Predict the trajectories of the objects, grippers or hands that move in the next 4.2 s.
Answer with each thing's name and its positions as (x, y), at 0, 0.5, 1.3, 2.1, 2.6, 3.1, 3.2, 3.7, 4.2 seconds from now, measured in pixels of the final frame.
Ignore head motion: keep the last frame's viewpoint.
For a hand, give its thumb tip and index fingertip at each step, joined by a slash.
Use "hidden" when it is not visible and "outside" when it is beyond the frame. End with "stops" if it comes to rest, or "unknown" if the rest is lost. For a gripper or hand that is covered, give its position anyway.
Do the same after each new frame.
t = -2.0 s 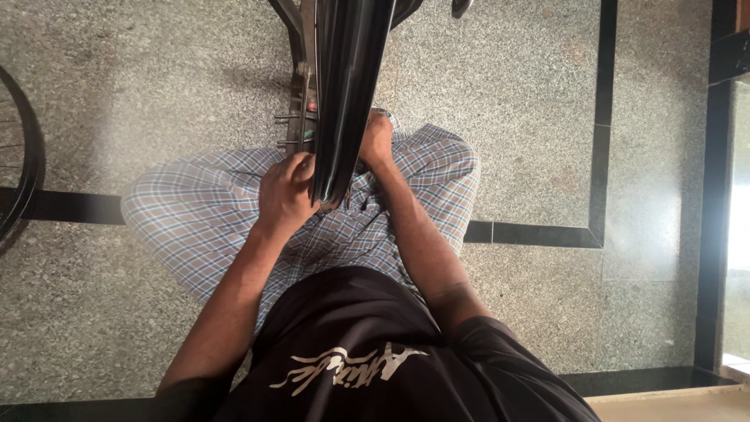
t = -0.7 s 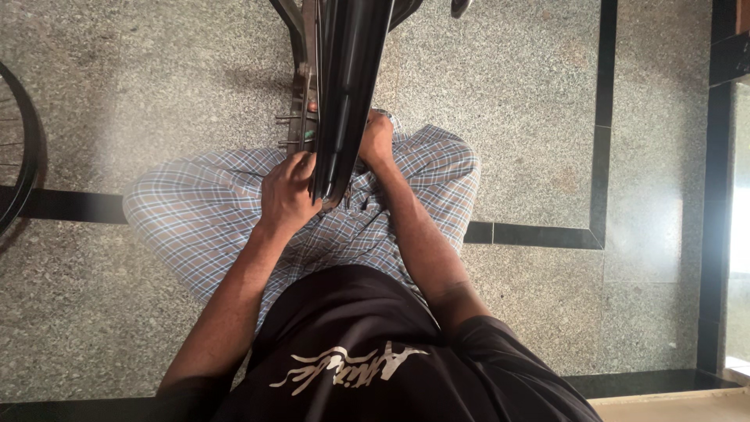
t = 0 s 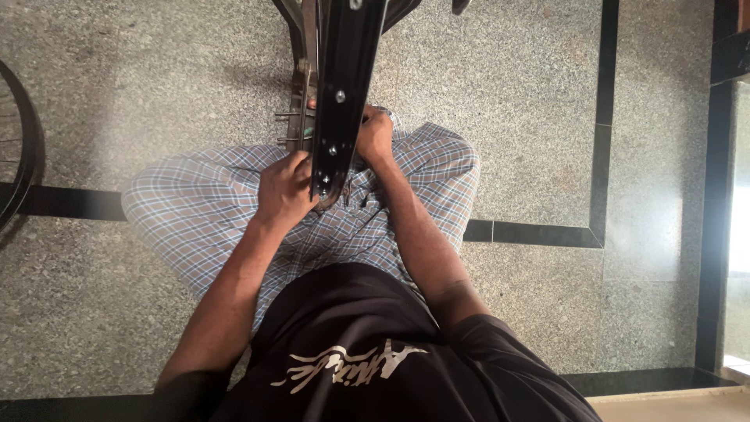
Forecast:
black bicycle wheel without tire: (343, 82) (340, 84) (337, 85) (325, 90) (322, 89) (337, 88) (339, 86) (325, 80) (314, 87)
left hand: (320, 171)/(318, 165) (329, 199)/(310, 175) (321, 193)/(316, 186) (313, 128)/(321, 133) (335, 141)/(321, 134) (302, 169)/(317, 164) (315, 168)/(322, 157) (330, 131)/(318, 112) (336, 107)/(338, 111)
right hand: (350, 115)/(354, 112) (346, 118)/(353, 113) (350, 117)/(352, 111) (324, 131)/(326, 128) (340, 155)/(334, 149) (324, 215)/(321, 200) (331, 209)/(322, 195) (333, 147)/(329, 136) (344, 132)/(340, 118)

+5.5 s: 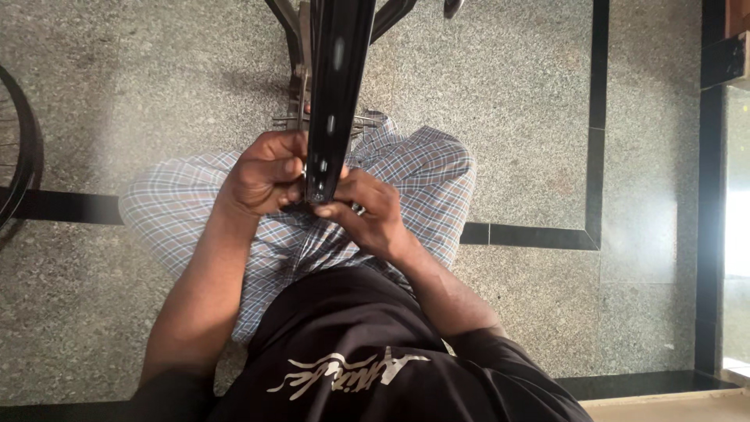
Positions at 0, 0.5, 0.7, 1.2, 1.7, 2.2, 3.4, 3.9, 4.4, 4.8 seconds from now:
black bicycle wheel without tire: (335, 84) (332, 83) (330, 82) (337, 84) (331, 82) (336, 83) (367, 70) (370, 75) (374, 81) (369, 84)
left hand: (296, 163)/(307, 166) (326, 141)/(320, 122) (325, 141)/(317, 124) (302, 178)/(328, 161) (322, 140)/(315, 121) (328, 146)/(312, 102) (282, 5)/outside unknown
right hand: (320, 211)/(326, 197) (335, 164)/(333, 147) (327, 155)/(325, 136) (341, 172)/(337, 165) (329, 151)/(327, 134) (371, 125)/(367, 118) (355, 91)/(356, 78) (354, 94)/(349, 86) (368, 84)/(359, 77) (374, 80)/(364, 77)

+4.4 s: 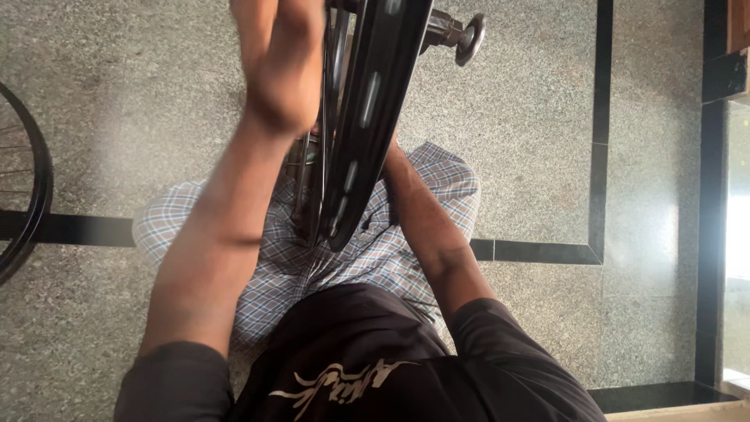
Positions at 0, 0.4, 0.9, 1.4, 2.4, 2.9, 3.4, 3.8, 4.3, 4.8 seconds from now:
left hand: outside (288, 143)/(293, 150) (302, 180)/(299, 174) (305, 192)/(307, 168) (318, 192)/(312, 168) (320, 195)/(310, 170) (320, 195)/(310, 170) (321, 197)/(309, 170) (314, 192)/(313, 176) (325, 245)/(313, 231)
right hand: (361, 102)/(352, 95) (368, 97)/(357, 94) (355, 106)/(357, 106) (358, 104)/(357, 106) (358, 103)/(358, 98) (357, 104)/(358, 96) (365, 100)/(358, 91) (377, 96)/(361, 92) (360, 105)/(358, 98) (364, 104)/(361, 102)

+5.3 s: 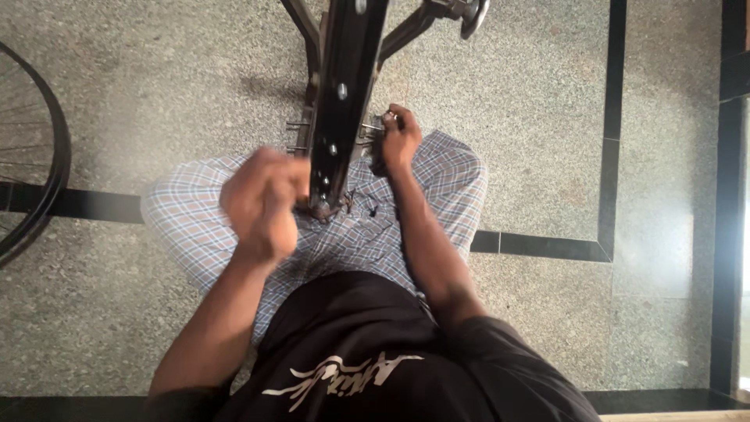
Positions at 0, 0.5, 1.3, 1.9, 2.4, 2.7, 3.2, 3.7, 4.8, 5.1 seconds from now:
black bicycle wheel without tire: (343, 89) (328, 92) (318, 91) (329, 93) (341, 98) (334, 96) (349, 92) (337, 96) (371, 93) (374, 80)
small round metal spoke wrench: (390, 118) hidden hidden hidden hidden hidden hidden (363, 139) hidden hidden
left hand: (289, 175)/(303, 172) (319, 128)/(315, 118) (330, 133)/(330, 116) (326, 140)/(330, 133) (334, 141)/(326, 132) (333, 139)/(328, 147) (337, 136)/(331, 117) (346, 121)/(341, 83) (339, 146)/(323, 141) (337, 155)/(319, 161)
right hand: (388, 116)/(392, 107) (341, 129)/(338, 125) (339, 130)/(333, 123) (338, 141)/(329, 138) (342, 146)/(336, 145) (331, 176)/(334, 163) (340, 170)/(337, 158) (365, 149)/(362, 120) (353, 164)/(352, 167) (339, 180)/(339, 175)

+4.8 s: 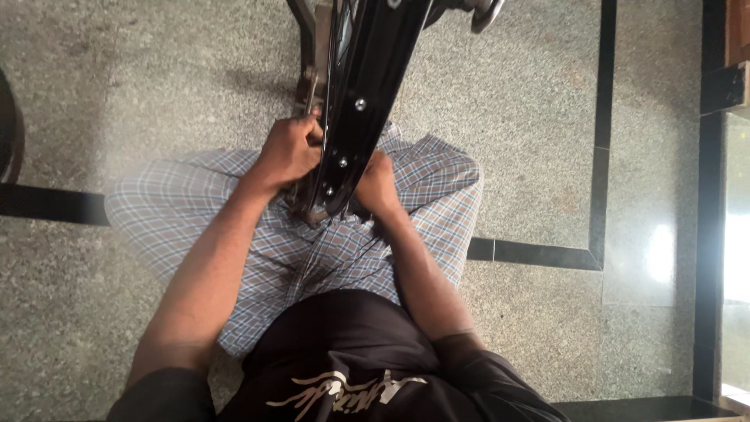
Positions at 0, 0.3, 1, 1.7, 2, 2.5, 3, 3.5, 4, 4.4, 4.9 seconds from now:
black bicycle wheel without tire: (363, 91) (367, 78) (375, 84) (368, 87) (374, 91) (384, 93) (388, 89) (379, 91) stops
left hand: (333, 145)/(317, 140) (331, 155)/(312, 161) (339, 159)/(329, 129) (332, 142)/(312, 92) (335, 145)/(317, 93) (301, 65)/(295, 36) outside (270, 140)/(282, 158) (303, 164)/(300, 151) (318, 169)/(312, 142) (322, 171)/(315, 145)
right hand: (347, 164)/(346, 168) (332, 180)/(332, 175) (335, 174)/(335, 160) (379, 145)/(374, 125) (388, 120)/(382, 116) (345, 108)/(347, 98) (348, 106)/(350, 92) (352, 105)/(353, 88) (364, 98)/(360, 85) (357, 104)/(356, 90) (356, 105)/(356, 90)

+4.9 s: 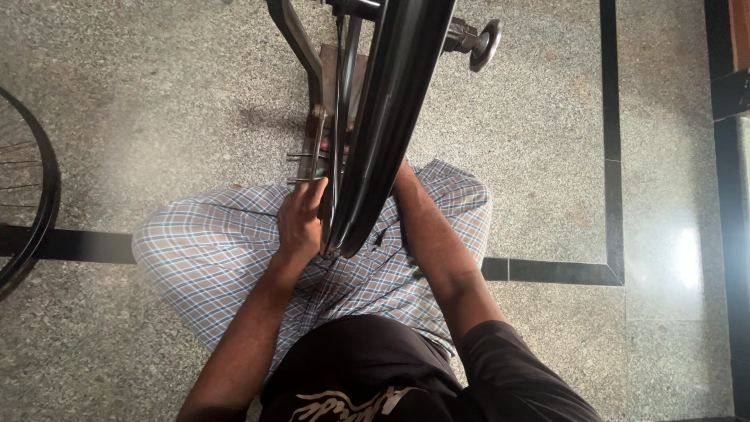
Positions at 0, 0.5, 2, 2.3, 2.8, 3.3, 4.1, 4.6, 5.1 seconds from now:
black bicycle wheel without tire: (382, 117) (382, 117) (382, 117) (382, 117) (382, 117) (381, 117) (382, 122) (376, 122) (335, 112)
left hand: (330, 199)/(323, 175) (330, 201)/(325, 178) (332, 203)/(324, 178) (331, 203)/(325, 179) (333, 205)/(324, 180) (329, 202)/(331, 188) (344, 256)/(325, 251) (330, 231)/(327, 224) (318, 157)/(314, 153)
right hand: (361, 131)/(361, 117) (361, 132)/(361, 116) (360, 134)/(360, 117) (360, 136)/(360, 118) (359, 134)/(360, 117) (376, 126)/(374, 116) (385, 121)/(374, 113) (376, 126)/(373, 123) (357, 151)/(353, 137)

